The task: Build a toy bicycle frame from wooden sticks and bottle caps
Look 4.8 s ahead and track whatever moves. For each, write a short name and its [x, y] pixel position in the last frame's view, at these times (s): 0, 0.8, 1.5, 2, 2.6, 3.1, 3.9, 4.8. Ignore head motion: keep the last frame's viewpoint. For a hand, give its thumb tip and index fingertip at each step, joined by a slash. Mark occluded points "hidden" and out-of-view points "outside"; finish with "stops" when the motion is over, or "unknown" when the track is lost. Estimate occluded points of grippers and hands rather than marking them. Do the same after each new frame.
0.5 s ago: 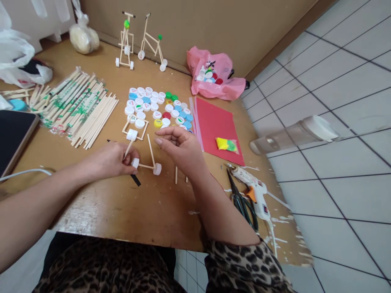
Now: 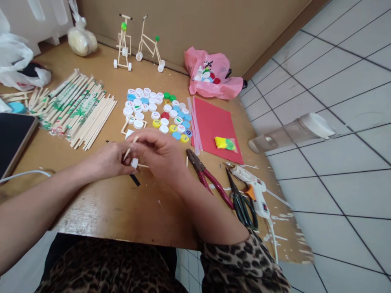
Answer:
wooden stick: [130, 149] [150, 146] [149, 145] [146, 149] [145, 150] stops
right hand: [128, 141]/[130, 146] [147, 126]/[154, 123] [150, 128]/[153, 123] [148, 130]/[152, 125] [146, 131]/[151, 126] [141, 133]/[149, 127] [152, 133]/[147, 128] [149, 136]/[142, 137]

